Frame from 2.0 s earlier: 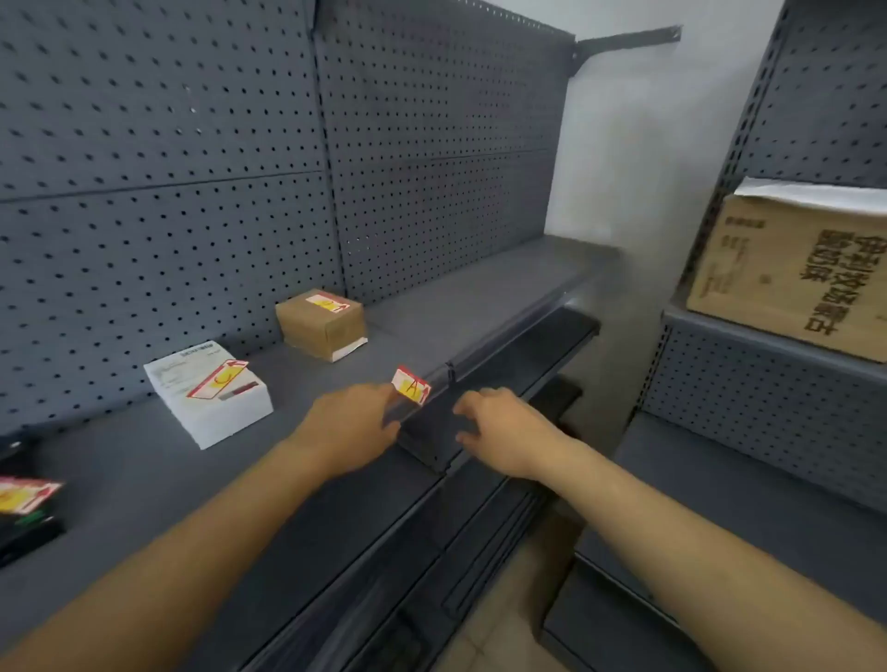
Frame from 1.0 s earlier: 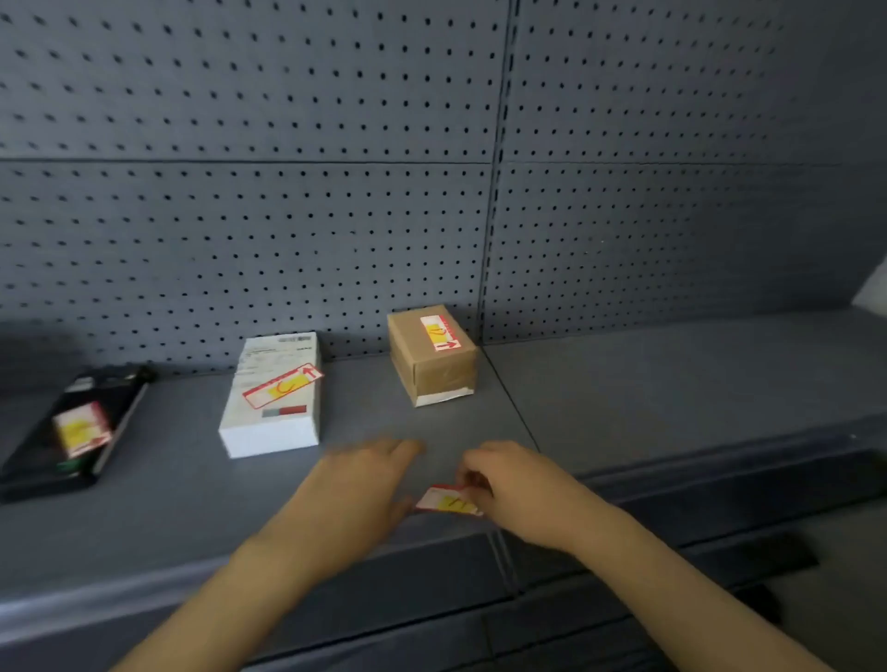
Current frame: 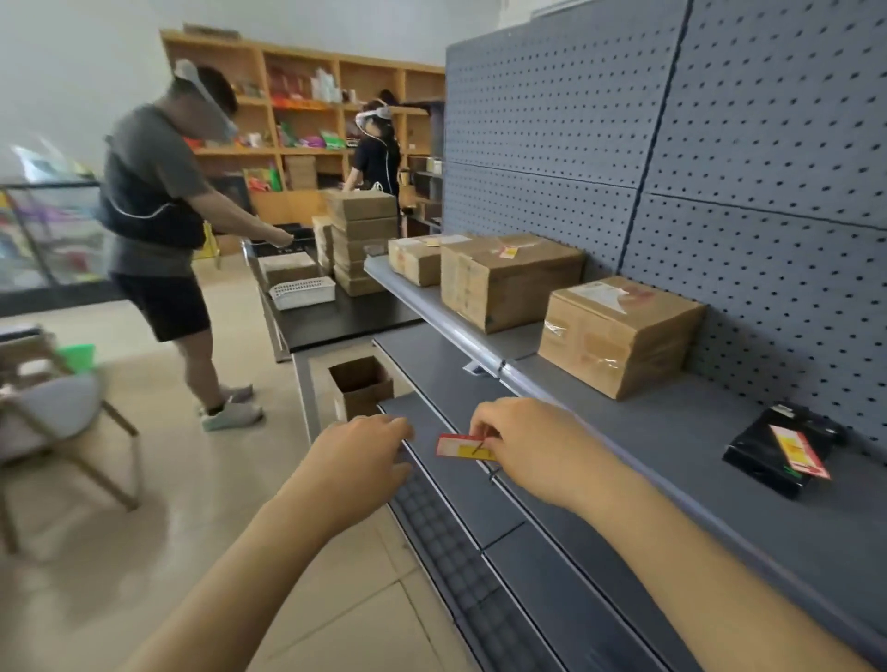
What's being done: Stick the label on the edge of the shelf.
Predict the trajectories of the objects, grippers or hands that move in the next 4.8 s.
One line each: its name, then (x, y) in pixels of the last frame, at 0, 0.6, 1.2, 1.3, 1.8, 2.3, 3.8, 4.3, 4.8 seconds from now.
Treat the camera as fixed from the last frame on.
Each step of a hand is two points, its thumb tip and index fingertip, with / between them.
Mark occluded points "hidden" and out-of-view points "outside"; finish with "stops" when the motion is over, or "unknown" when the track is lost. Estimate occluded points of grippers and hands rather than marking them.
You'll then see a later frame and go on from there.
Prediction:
red and yellow label marked A: (464, 448) (341, 333) (305, 291) (305, 283) (366, 273) (393, 272) stops
left hand: (418, 451)/(419, 430) (321, 339)/(323, 324) (286, 284)/(289, 276) (288, 277)/(291, 271) (358, 265)/(364, 261) (373, 286)/(379, 279) (392, 278)/(397, 269) (434, 328)/(456, 324) (527, 402)/(558, 402)
right hand: (492, 436)/(472, 438) (353, 325)/(344, 323) (309, 283)/(306, 282) (307, 277)/(306, 276) (370, 264)/(368, 266) (396, 262)/(391, 263) (412, 284)/(421, 283) (435, 342)/(447, 348) (515, 418)/(524, 431)

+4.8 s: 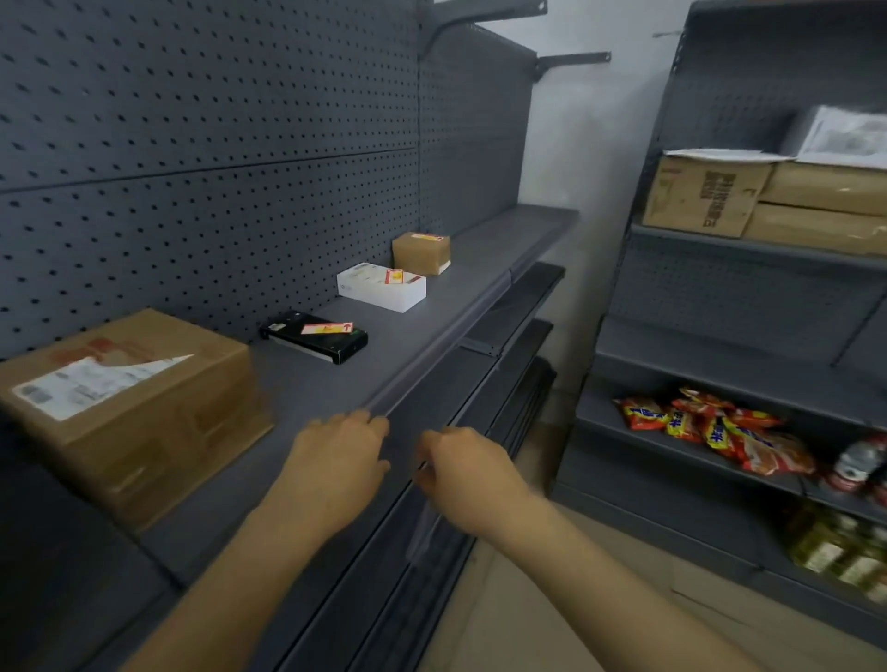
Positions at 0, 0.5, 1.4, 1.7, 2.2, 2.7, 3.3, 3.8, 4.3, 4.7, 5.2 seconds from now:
red and yellow label marked B: (327, 328) (327, 328) (321, 323) (321, 317) (350, 350) (303, 534) outside outside outside outside outside
left hand: (397, 448)/(392, 415) (409, 348)/(399, 335) (316, 365)/(305, 351) (316, 331)/(301, 323) (341, 366)/(319, 357) (301, 577)/(253, 577) outside outside outside outside outside
right hand: (422, 458)/(427, 454) (438, 351)/(440, 351) (325, 320)/(321, 317) (325, 312)/(314, 305) (348, 345)/(347, 347) (293, 521)/(294, 525) outside outside outside outside outside

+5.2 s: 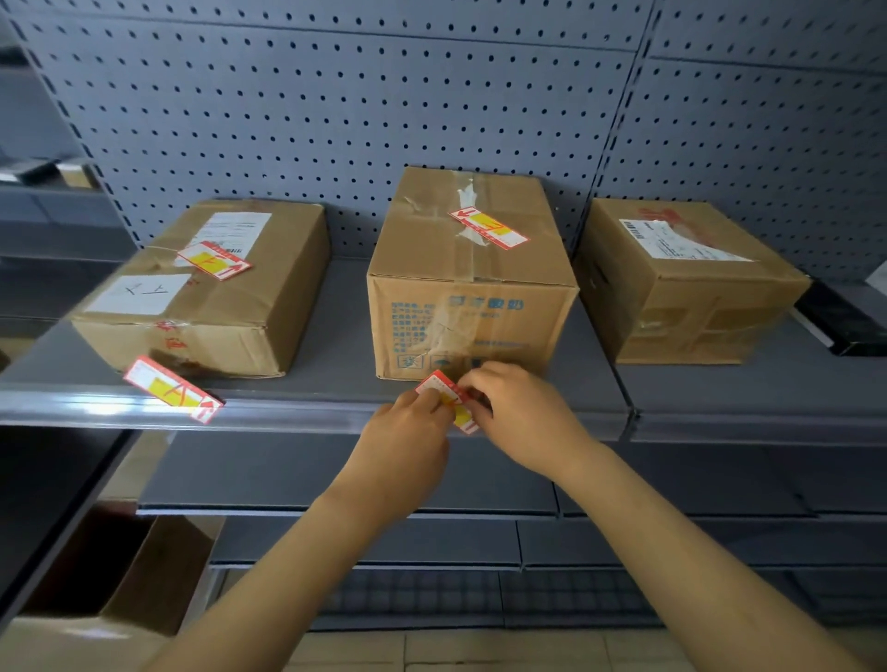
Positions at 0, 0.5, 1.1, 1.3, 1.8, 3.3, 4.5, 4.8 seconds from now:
red and yellow label marked C: outside outside outside outside outside outside outside (826, 377)
left hand: (429, 454)/(441, 435) (542, 434)/(539, 413) outside outside outside outside (879, 359)/(857, 339) (726, 423)/(740, 396)
right hand: (461, 397)/(455, 387) (571, 419)/(565, 389) outside outside outside outside outside (811, 364)/(793, 360)

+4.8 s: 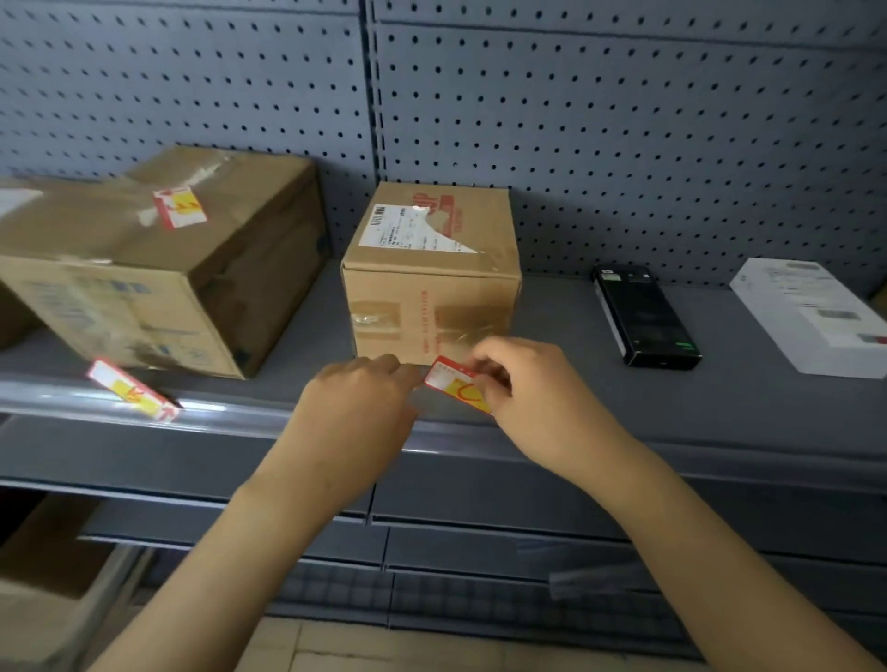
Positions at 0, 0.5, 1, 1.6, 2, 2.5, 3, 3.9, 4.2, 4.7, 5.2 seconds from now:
red and yellow label marked C: (462, 385) (457, 400) (435, 419) (402, 410) stops
left hand: (389, 430)/(403, 402) (401, 476)/(417, 459) (388, 484)/(416, 464) (611, 331)/(612, 309) outside outside outside outside outside outside outside/(876, 363)
right hand: (478, 371)/(461, 365) (470, 392)/(465, 388) (439, 412)/(440, 409) (622, 381)/(619, 357) outside outside outside outside outside outside outside

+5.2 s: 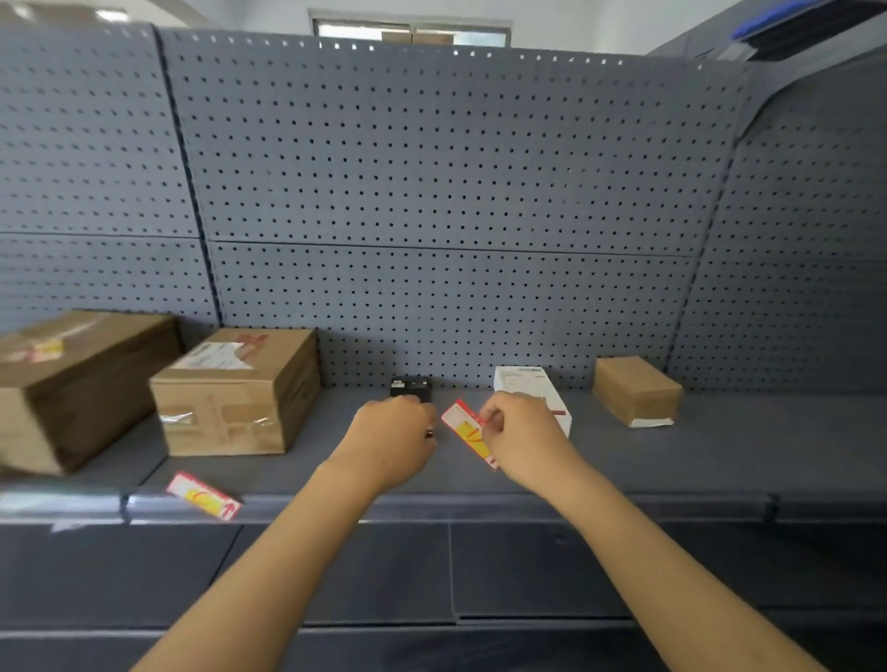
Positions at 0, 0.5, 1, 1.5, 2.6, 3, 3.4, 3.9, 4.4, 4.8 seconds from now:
red and yellow label marked D: (471, 432) (419, 462) (413, 471) (414, 474) (408, 487) (402, 499) stops
left hand: (433, 426)/(433, 414) (367, 478)/(376, 479) (374, 497)/(392, 494) (378, 503)/(399, 489) (379, 503)/(391, 496) (369, 502)/(378, 493) (275, 471)/(283, 468) outside outside outside
right hand: (489, 423)/(477, 425) (429, 456)/(423, 453) (422, 465)/(418, 464) (424, 465)/(424, 465) (418, 470)/(417, 469) (416, 491)/(414, 485) (340, 461)/(325, 455) (71, 484)/(57, 494) outside outside

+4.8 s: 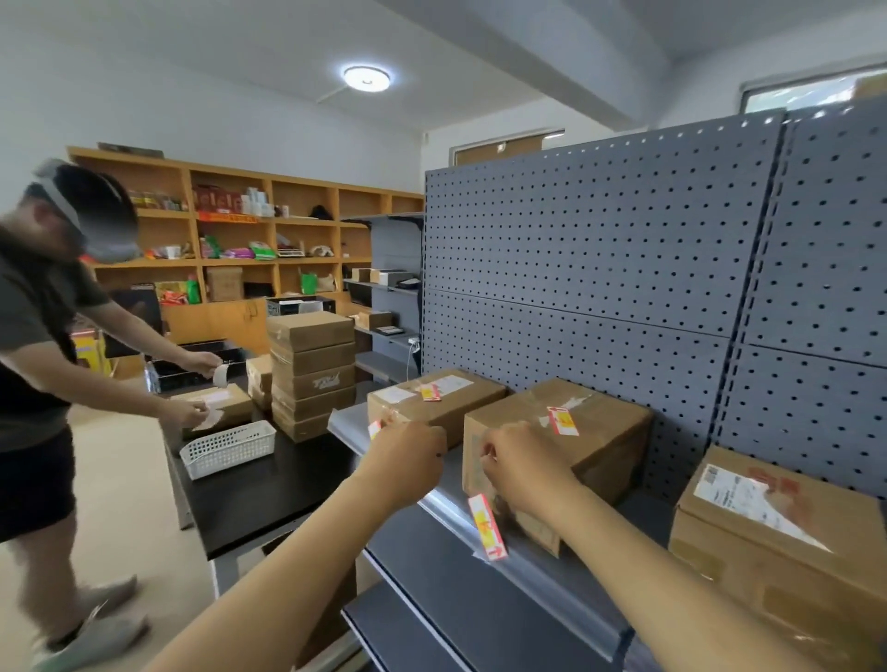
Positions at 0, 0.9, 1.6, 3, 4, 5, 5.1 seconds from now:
red and yellow label marked E: (563, 420) (528, 421) (706, 581) hidden hidden hidden hidden
left hand: (438, 446)/(442, 445) (493, 393)/(501, 396) (655, 521)/(667, 511) unknown
right hand: (492, 450)/(481, 459) (506, 421)/(527, 428) (704, 591)/(691, 566) unknown

